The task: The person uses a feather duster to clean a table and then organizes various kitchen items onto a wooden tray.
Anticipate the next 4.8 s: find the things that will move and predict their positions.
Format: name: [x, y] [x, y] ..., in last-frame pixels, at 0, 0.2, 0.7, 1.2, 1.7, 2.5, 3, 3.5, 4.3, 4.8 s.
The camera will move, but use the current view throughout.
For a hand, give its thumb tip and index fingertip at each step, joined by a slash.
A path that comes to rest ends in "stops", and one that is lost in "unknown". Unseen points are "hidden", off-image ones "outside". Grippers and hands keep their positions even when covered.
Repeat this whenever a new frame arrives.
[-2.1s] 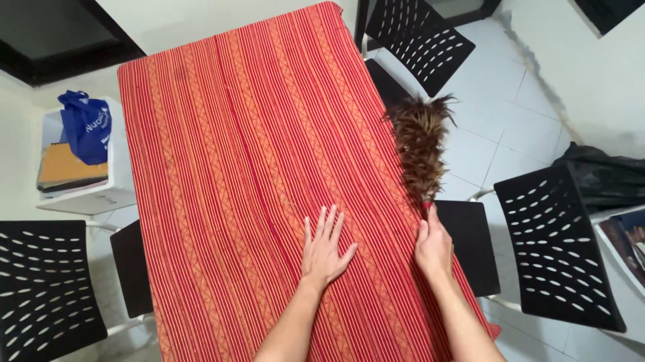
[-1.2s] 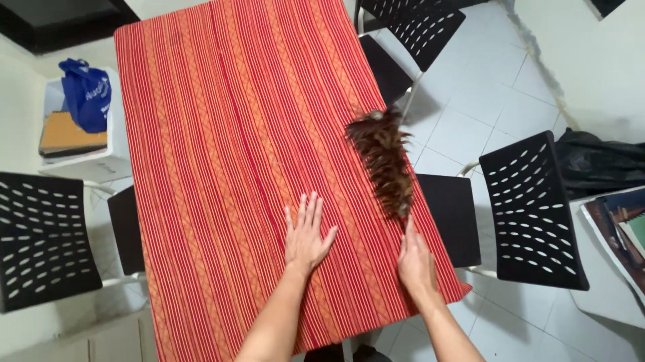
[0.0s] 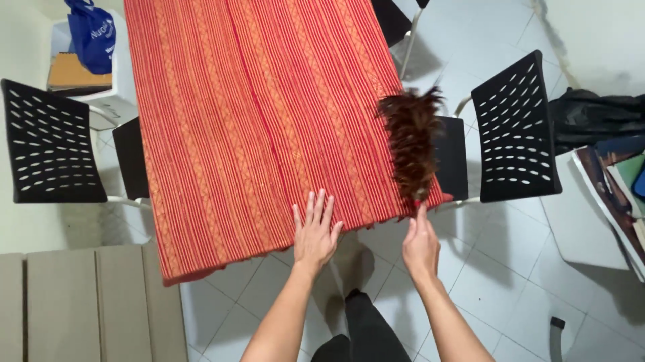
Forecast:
brown feather duster: [412, 149] [401, 155] [322, 204] [434, 210] [486, 242] outside outside outside outside outside
left hand: [342, 223]/[329, 194] [327, 240]/[316, 212] [317, 272]/[303, 237] [316, 291]/[307, 254] [412, 301]/[410, 263] outside outside outside outside outside
right hand: [411, 221]/[423, 201] [398, 233]/[409, 213] [348, 285]/[354, 260] [426, 294]/[440, 272] [469, 327]/[487, 310] outside outside outside outside outside

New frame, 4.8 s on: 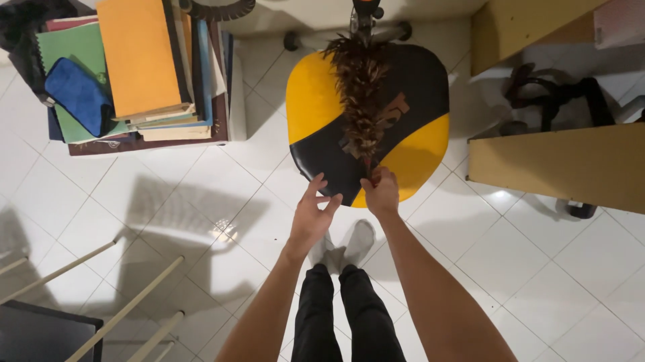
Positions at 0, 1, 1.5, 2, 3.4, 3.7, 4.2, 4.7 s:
brown feather duster: [361, 103] [327, 141] [327, 141] [327, 141] hidden hidden hidden hidden
left hand: [340, 198]/[320, 175] [279, 212]/[249, 182] outside outside outside outside outside outside
right hand: [363, 181]/[373, 175] [331, 192]/[338, 183] outside/[179, 335] outside outside outside outside outside

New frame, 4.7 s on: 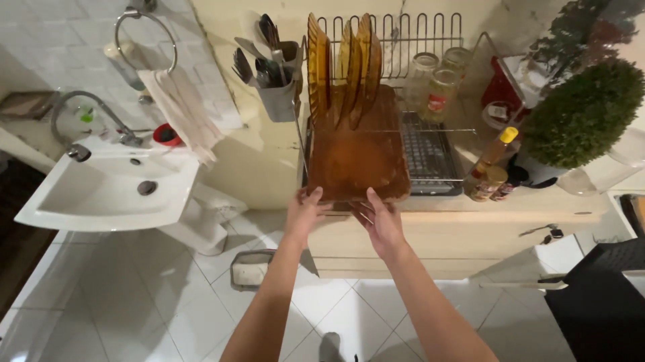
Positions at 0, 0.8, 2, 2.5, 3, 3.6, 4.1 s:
wooden tray: [357, 147] [390, 172] outside outside outside outside outside
left hand: [320, 189]/[313, 188] [340, 186]/[344, 187] outside outside outside outside outside
right hand: [371, 191]/[367, 190] [420, 222]/[420, 215] outside outside outside outside outside

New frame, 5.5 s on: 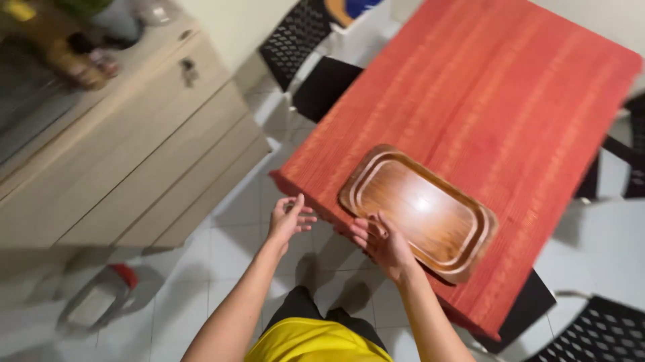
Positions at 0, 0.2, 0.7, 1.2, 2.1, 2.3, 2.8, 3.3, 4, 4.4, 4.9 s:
light wooden drawer: [126, 151] [126, 151] [126, 151] [126, 151] [126, 151] [69, 153] [82, 160] [117, 160] [166, 174] [172, 181] [172, 181]
left hand: [300, 196]/[297, 200] [232, 199]/[238, 204] [100, 212]/[120, 213] [93, 203]/[117, 201] [110, 200]/[127, 192] [103, 191]/[113, 182] [106, 201]/[111, 197] [117, 205]/[126, 197] [154, 214]/[161, 206] [161, 219]/[174, 214] [72, 192]/[86, 187]
right hand: [382, 213]/[369, 217] [330, 200]/[319, 207] [186, 175]/[178, 188] [156, 144]/[150, 156] [160, 150]/[153, 160] [148, 141]/[142, 152] [146, 146]/[136, 159] [161, 148]/[151, 163] [191, 151]/[183, 168] [187, 163]/[183, 181] [101, 157]/[105, 169]

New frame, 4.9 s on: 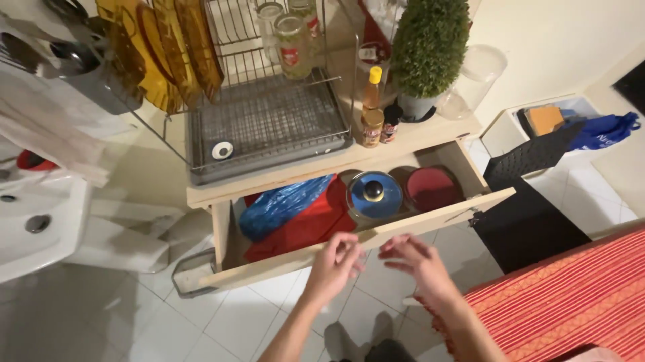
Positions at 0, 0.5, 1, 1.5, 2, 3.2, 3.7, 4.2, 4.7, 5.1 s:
blue pot with glass lid: [374, 195] [374, 195] [366, 183] [365, 187] [367, 188] [375, 194] [377, 190] [433, 220] outside outside
left hand: [358, 248]/[358, 242] [350, 197]/[333, 187] [348, 193]/[344, 186] [350, 186]/[344, 185] [350, 189]/[336, 187] [360, 191]/[357, 194] [363, 185]/[358, 186] [424, 199]/[419, 197] outside/[530, 349] outside
right hand: [401, 241]/[389, 246] [381, 174]/[390, 165] [364, 169]/[370, 152] [367, 175]/[368, 163] [370, 177]/[372, 163] [379, 184]/[378, 175] [382, 184]/[392, 173] [442, 220]/[463, 211] outside outside

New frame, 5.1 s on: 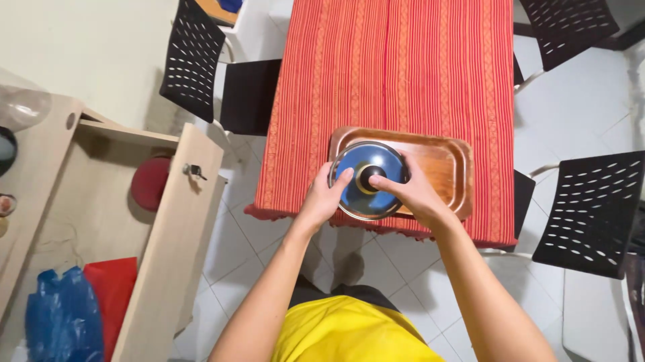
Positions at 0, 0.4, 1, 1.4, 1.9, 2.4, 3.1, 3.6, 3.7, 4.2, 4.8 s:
blue pot with glass lid: [370, 180] [364, 178] [353, 172] [359, 167] stops
left hand: [349, 170]/[346, 165] [348, 166]/[345, 163] [340, 156]/[336, 155] [347, 151]/[340, 153] [343, 151]/[337, 150] [343, 149]/[336, 150] [313, 142]/[302, 143] [248, 162]/[234, 161] [221, 177]/[207, 175] [87, 232]/[85, 227] [96, 221]/[102, 225]
right hand: [373, 180]/[387, 154] [367, 168]/[380, 148] [354, 158]/[369, 144] [362, 152]/[374, 139] [358, 149]/[372, 136] [358, 150]/[372, 137] [371, 125]/[382, 115] [286, 149]/[284, 130] [261, 161]/[258, 139] [121, 198]/[130, 170] [101, 193]/[121, 178]

